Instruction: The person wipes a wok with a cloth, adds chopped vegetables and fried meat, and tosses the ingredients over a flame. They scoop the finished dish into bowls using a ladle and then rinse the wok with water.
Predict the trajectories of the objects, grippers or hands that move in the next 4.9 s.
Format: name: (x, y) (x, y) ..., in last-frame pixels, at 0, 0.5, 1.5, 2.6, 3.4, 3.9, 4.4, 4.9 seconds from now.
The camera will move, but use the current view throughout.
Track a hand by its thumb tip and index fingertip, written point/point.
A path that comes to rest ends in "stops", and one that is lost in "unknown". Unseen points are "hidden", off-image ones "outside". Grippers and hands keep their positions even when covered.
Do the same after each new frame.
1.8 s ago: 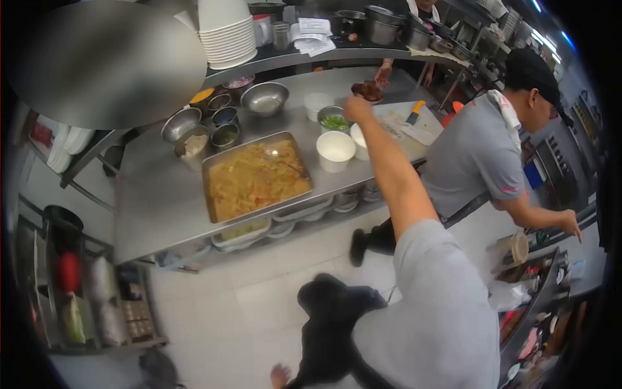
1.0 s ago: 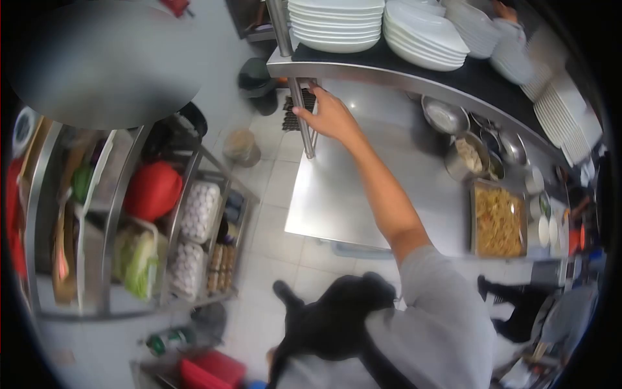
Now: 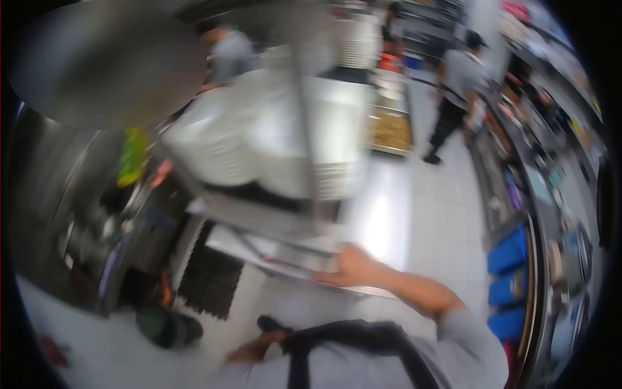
white cloth: hidden (119, 220) (119, 215) (97, 200) (108, 193) (111, 184) (101, 186) (115, 193)
long steel ladle with wooden handle: hidden (153, 167) (153, 167) (126, 158) (143, 160) (135, 164) stops
left hand: (289, 325)/(289, 324) (183, 251)/(187, 258) (127, 216)/(127, 224) (103, 203)/(103, 206) (110, 192)/(113, 193) (112, 187)/(114, 188) (104, 191)/(106, 189) (114, 197)/(119, 194)
right hand: (321, 284)/(337, 269) (213, 270)/(223, 273) (140, 174)/(143, 173) (130, 162)/(133, 163) (145, 169)/(149, 167) (116, 188)/(119, 188) (108, 180)/(108, 182) (142, 177)/(142, 173)

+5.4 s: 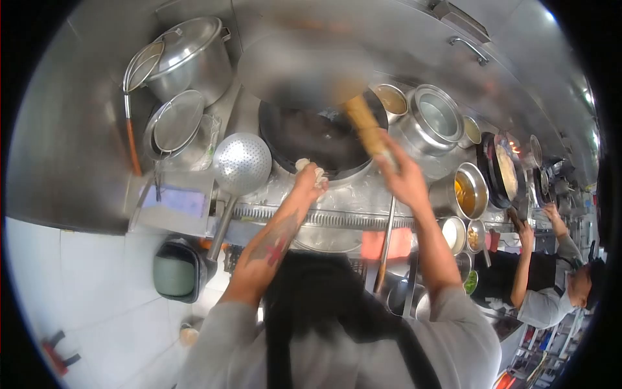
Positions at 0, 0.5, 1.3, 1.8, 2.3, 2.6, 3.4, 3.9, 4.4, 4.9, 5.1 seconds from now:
white cloth: (311, 170) (310, 170) (251, 229) (252, 235) stops
long steel ladle with wooden handle: (390, 224) (390, 224) (390, 224) (390, 224) (390, 224) (390, 224) (390, 224) (390, 224) (390, 224) (407, 212) (447, 219)
bamboo wok brush: (365, 124) (298, 133) (353, 98) (313, 126) (302, 126) (389, 80) (371, 220) stops
steel bowl for chopped vegetables: hidden hidden hidden hidden hidden hidden outside outside (382, 304) (318, 72) (307, 94)
left hand: (316, 164)/(317, 167) (317, 164)/(320, 166) (256, 227)/(245, 235) (347, 181)/(341, 172) (348, 169)/(344, 168) (342, 171)/(338, 170) (362, 348)/(368, 342) outside (357, 284)/(367, 278) (299, 83)/(303, 57) (288, 107)/(296, 88)
right hand: (381, 159)/(386, 132) (320, 132)/(318, 125) (355, 106)/(364, 107) (319, 129)/(320, 132) (309, 138)/(320, 136) (384, 92)/(393, 94) (391, 367)/(391, 361) outside (354, 365)/(365, 352) (387, 264)/(387, 266) (408, 264)/(404, 267)

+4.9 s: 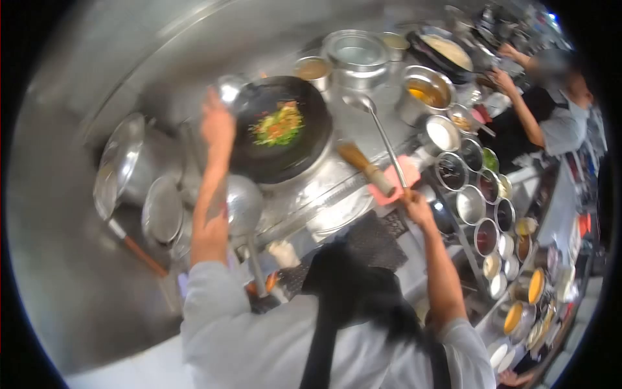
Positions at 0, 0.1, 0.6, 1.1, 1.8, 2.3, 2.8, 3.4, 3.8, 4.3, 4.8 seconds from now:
long steel ladle with wooden handle: (383, 141) (416, 122) (448, 102) (324, 136) (521, 289) (542, 321) (535, 331) (535, 324) (505, 284) (451, 164) (494, 198)
steel bowl for chopped vegetables: (230, 93) (239, 115) (293, 112) (387, 258) (480, 354) (469, 382) (469, 382) (469, 382) (469, 382) hidden hidden
steel bowl for fried meat: (491, 383) (491, 383) (491, 383) (491, 383) (491, 383) (493, 378) (500, 387) outside (520, 351) (286, 122) (417, 123)
left hand: (224, 111)/(212, 92) (233, 135)/(227, 117) (283, 134)/(269, 119) (380, 254)/(376, 244) (486, 348)/(491, 338) (489, 372)/(489, 368) (497, 381)/(494, 378) (498, 376)/(498, 375) (493, 323)/(492, 322) (258, 109)/(257, 111) (369, 102)/(361, 98)
right hand: (402, 194)/(404, 196) (416, 181)/(416, 186) (450, 149)/(452, 156) (358, 210)/(357, 206) (509, 373)/(513, 360) outside outside outside (505, 382)/(505, 365) (470, 251)/(462, 233) (503, 283)/(500, 265)

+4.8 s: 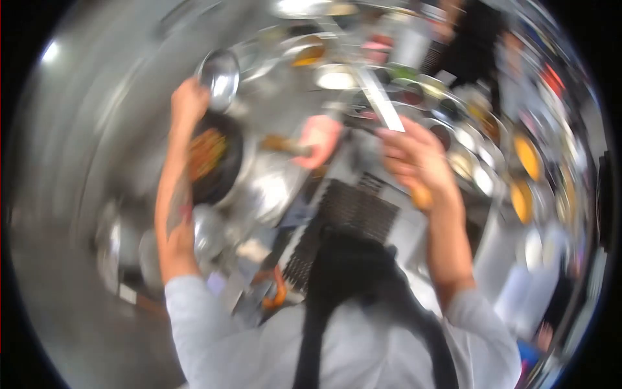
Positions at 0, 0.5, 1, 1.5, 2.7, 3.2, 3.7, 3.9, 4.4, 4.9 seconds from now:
white cloth: (251, 251) (249, 249) (248, 247) (246, 245) (215, 180) (219, 177) (224, 187) (212, 180) (221, 193) (239, 191)
long steel ladle with wooden handle: (367, 86) (545, 194) (437, 118) (221, 130) (226, 135) (213, 139) (224, 138) (219, 142) (217, 127) (192, 145)
steel bowl for fried meat: (219, 80) (549, 304) (549, 304) hidden hidden hidden hidden hidden hidden hidden
left hand: (208, 90)/(205, 91) (509, 268)/(506, 266) (280, 205)/(261, 206) (247, 236)/(239, 251) (208, 174)/(213, 171) (214, 170)/(217, 169) (219, 181)/(223, 179) (206, 175)/(211, 173) (219, 185)/(221, 185) (233, 180)/(235, 180)
right hand: (387, 135)/(374, 124) (526, 246)/(524, 229) (452, 173)/(444, 162) (241, 136)/(240, 127) (277, 105)/(252, 109) (260, 127)/(236, 122) (279, 117)/(253, 114) (262, 117)/(240, 120) (261, 89)/(236, 96) (242, 138)/(223, 133)

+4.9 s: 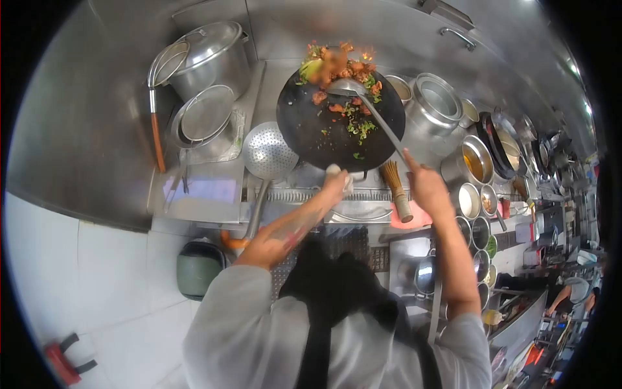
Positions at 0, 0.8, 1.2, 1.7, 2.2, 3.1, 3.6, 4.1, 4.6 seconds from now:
black wok: (340, 117) (343, 113) (339, 121) (342, 114) (347, 114) (346, 120) (342, 119) (344, 127) (357, 144)
white cloth: (339, 178) (348, 163) (331, 169) (336, 161) (334, 174) (318, 165) (316, 165) (309, 167) (316, 181)
long steel ladle with wooden handle: (379, 122) (385, 138) (430, 171) (386, 156) (397, 145) (354, 155) (353, 173) (374, 161) (395, 272)
left hand: (346, 166)/(346, 166) (351, 152)/(355, 155) (339, 149)/(340, 151) (341, 152)/(343, 155) (339, 169)/(341, 169) (326, 156)/(328, 160) (322, 155)/(326, 159) (318, 159)/(319, 162) (327, 182)/(321, 182)
right hand: (414, 177)/(409, 153) (423, 177)/(412, 158) (482, 211)/(467, 186) (394, 207)/(394, 195) (394, 163)/(393, 165) (359, 175)/(359, 174) (347, 206)/(359, 197) (337, 231)/(360, 214) (344, 316)/(361, 307)

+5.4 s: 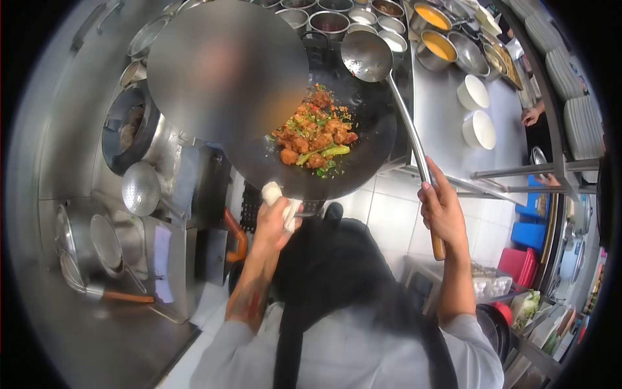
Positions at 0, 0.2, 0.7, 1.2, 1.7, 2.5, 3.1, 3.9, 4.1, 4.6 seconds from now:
black wok: (306, 122) (312, 126) (315, 119) (312, 115) (313, 115) (312, 117) (311, 122) (333, 83) (333, 83) (327, 85)
white cloth: (280, 203) (281, 208) (276, 199) (263, 174) (269, 176) (265, 174) (262, 184) (310, 152) (315, 146) (298, 143)
long steel ladle with wooden handle: (408, 131) (412, 134) (397, 112) (375, 103) (390, 104) (374, 116) (429, 87) (528, 77) (524, 83) (526, 91)
left hand: (287, 199)/(289, 195) (285, 203)/(289, 196) (284, 197)/(287, 190) (272, 173)/(276, 171) (275, 169)/(280, 170) (271, 168)/(276, 171) (262, 172)/(271, 180) (300, 136)/(312, 145) (303, 130)/(311, 140) (295, 129)/(300, 138)
right hand: (426, 185)/(427, 161) (429, 185)/(429, 164) (425, 163)/(422, 142) (412, 125)/(403, 112) (421, 132)/(414, 122) (406, 141)/(400, 129) (460, 126)/(448, 117) (526, 75)/(525, 76) (522, 85)/(520, 86) (524, 91)/(525, 93)

